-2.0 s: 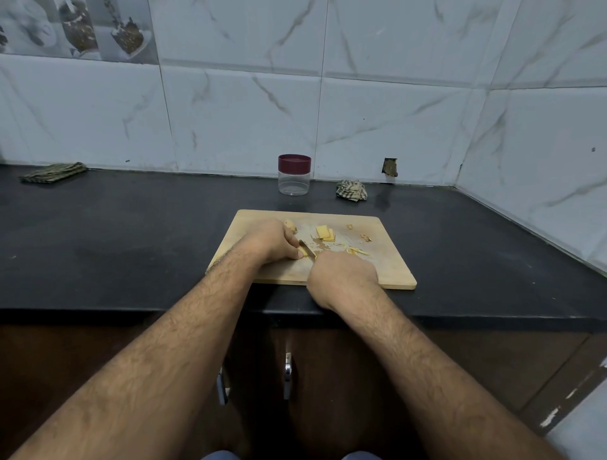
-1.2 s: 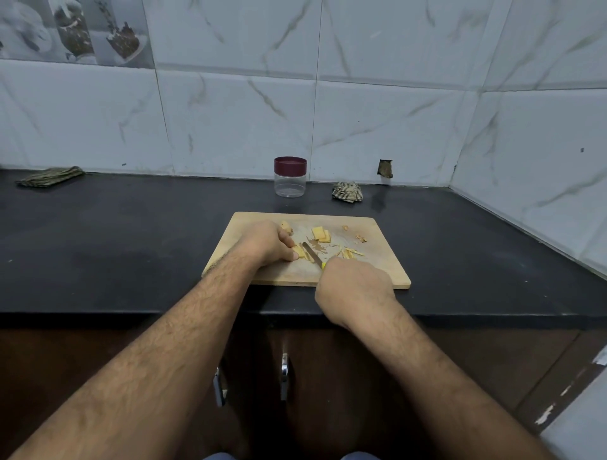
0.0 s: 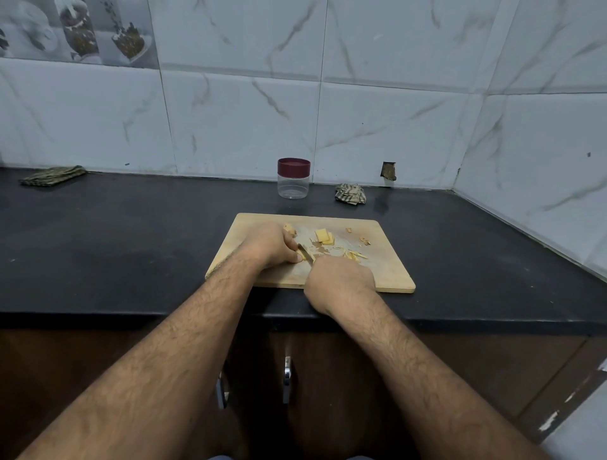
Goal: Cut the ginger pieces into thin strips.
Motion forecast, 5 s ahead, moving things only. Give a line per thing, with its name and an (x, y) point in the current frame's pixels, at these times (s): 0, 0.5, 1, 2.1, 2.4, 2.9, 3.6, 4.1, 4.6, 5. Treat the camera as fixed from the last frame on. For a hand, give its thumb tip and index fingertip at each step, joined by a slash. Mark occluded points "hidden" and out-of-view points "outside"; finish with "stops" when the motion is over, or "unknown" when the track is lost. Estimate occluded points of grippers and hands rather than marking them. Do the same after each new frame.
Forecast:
small yellow-handled knife: (308, 257) (316, 273) (317, 256) (316, 272) (317, 270) (307, 257) (316, 271) (321, 275) (309, 256) (304, 257)
left hand: (301, 257)/(297, 247) (302, 256)/(298, 248) (285, 254)/(286, 254) (293, 251)/(291, 250) stops
right hand: (320, 280)/(318, 271) (332, 302)/(326, 291) (333, 279)/(330, 276) (331, 303)/(325, 293) (329, 299)/(326, 290) (319, 283)/(317, 277) (330, 301)/(325, 291) (334, 300)/(331, 294) (323, 284)/(319, 279) (315, 283)/(316, 277)

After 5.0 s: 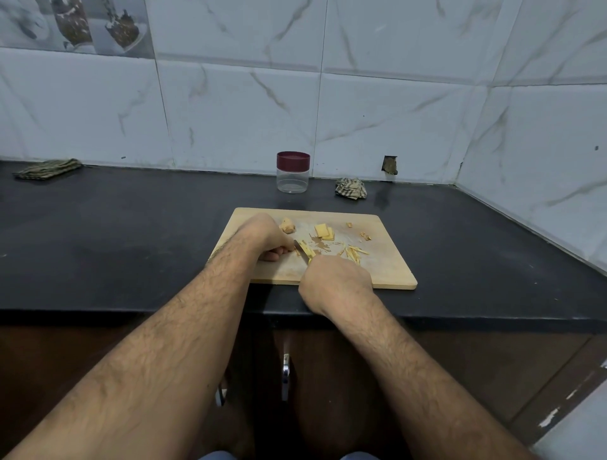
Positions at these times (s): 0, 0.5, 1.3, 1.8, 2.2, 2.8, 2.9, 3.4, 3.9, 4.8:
small yellow-handled knife: (303, 253) (303, 254) (312, 268) (308, 256) (320, 267) (299, 253) (308, 257) (318, 262) (355, 263) (341, 232)
yellow ginger slice: (303, 248) (304, 248) (305, 249) (306, 249) (304, 248) (306, 248) (313, 252) (325, 253) (360, 256) hidden
left hand: (293, 247)/(287, 247) (293, 247)/(288, 247) (293, 246)/(288, 249) (294, 247)/(288, 248) (291, 247)/(285, 242) (262, 230)/(270, 233) (263, 229)/(270, 234) (264, 228)/(271, 237) (265, 228)/(271, 237) (281, 232)/(281, 238)
right hand: (315, 279)/(315, 274) (315, 279)/(314, 273) (328, 302)/(322, 290) (322, 287)/(320, 281) (332, 288)/(331, 288) (305, 276)/(305, 273) (317, 280)/(315, 283) (328, 288)/(328, 290) (368, 292)/(360, 289) (350, 258)/(344, 264)

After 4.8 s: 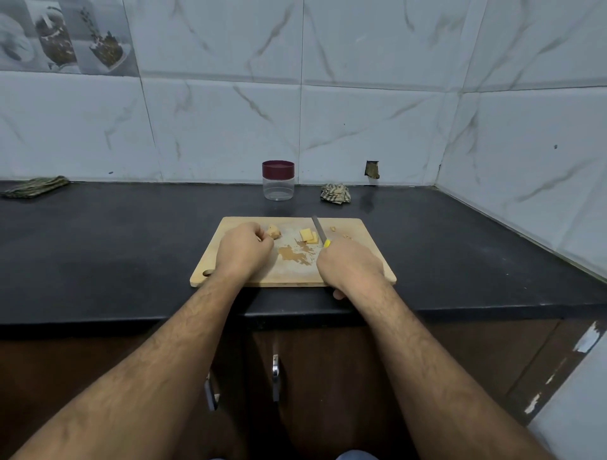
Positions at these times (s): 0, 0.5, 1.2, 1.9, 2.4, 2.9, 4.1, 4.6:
small yellow-handled knife: (322, 234) (324, 236) (322, 237) (308, 253) (306, 255) (318, 272) (305, 255) (318, 273)
yellow ginger slice: (306, 234) (309, 234) (298, 245) (298, 252) stops
left hand: (266, 237)/(266, 243) (306, 231)/(301, 218) (294, 235)/(296, 238) (297, 256)/(291, 248) stops
right hand: (331, 258)/(326, 264) (334, 256)/(328, 266) (328, 254)/(324, 263) (321, 265)/(320, 268) (320, 267)/(319, 271) (332, 292)/(331, 293) (318, 268)/(319, 273) (333, 293)/(332, 296)

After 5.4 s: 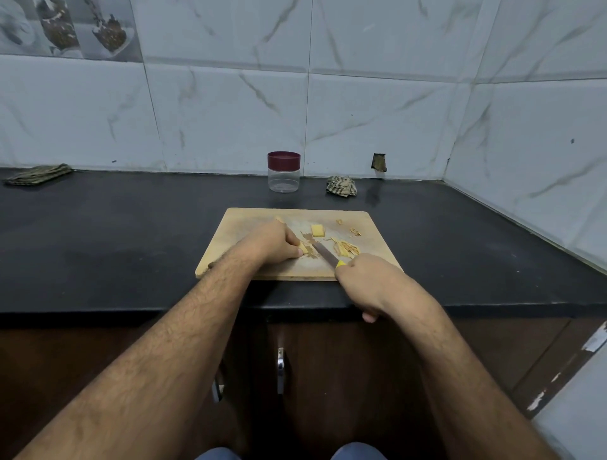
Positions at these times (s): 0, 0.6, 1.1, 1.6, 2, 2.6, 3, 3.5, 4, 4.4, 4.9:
small yellow-handled knife: (330, 257) (313, 250) (313, 253) (325, 261) (315, 252) (315, 257) (327, 265) (312, 252) (315, 260) (328, 265) (312, 252)
right hand: (342, 270)/(346, 291) (327, 261)/(328, 267) (325, 271)/(325, 270) (340, 277)/(341, 283) (329, 264)/(329, 270) (329, 277)/(327, 274) (340, 277)/(342, 283) (325, 265)/(326, 268) (330, 283)/(329, 278) (342, 278)/(344, 283) (325, 267)/(326, 270)

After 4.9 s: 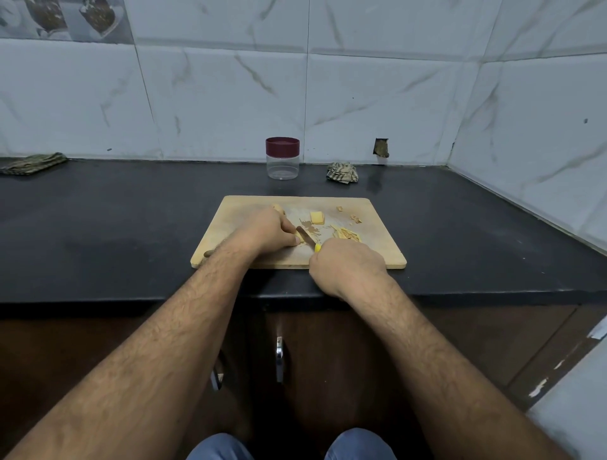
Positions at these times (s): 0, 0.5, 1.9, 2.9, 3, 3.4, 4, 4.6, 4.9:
small yellow-handled knife: (310, 240) (307, 239) (303, 238) (306, 243) (312, 253) (319, 252) (307, 242) (316, 258) (319, 253)
right hand: (324, 255)/(325, 258) (320, 255)/(320, 256) (320, 260)/(317, 257) (320, 268)/(318, 263) (326, 279)/(324, 274) (329, 269)/(333, 272) (321, 258)/(321, 264) (330, 279)/(329, 280) (330, 267)/(335, 277)

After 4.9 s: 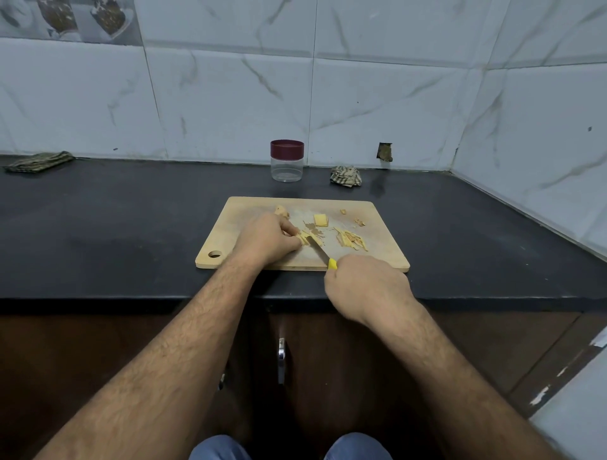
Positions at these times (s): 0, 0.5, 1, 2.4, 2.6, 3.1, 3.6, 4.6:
small yellow-handled knife: (323, 255) (311, 244) (313, 250) (308, 242) (318, 256) (323, 252) (308, 244) (321, 252)
right hand: (334, 269)/(338, 279) (322, 257)/(325, 264) (326, 269)/(325, 267) (319, 258)/(321, 262) (330, 275)/(331, 277) (335, 264)/(339, 276) (322, 257)/(323, 263) (332, 264)/(336, 277)

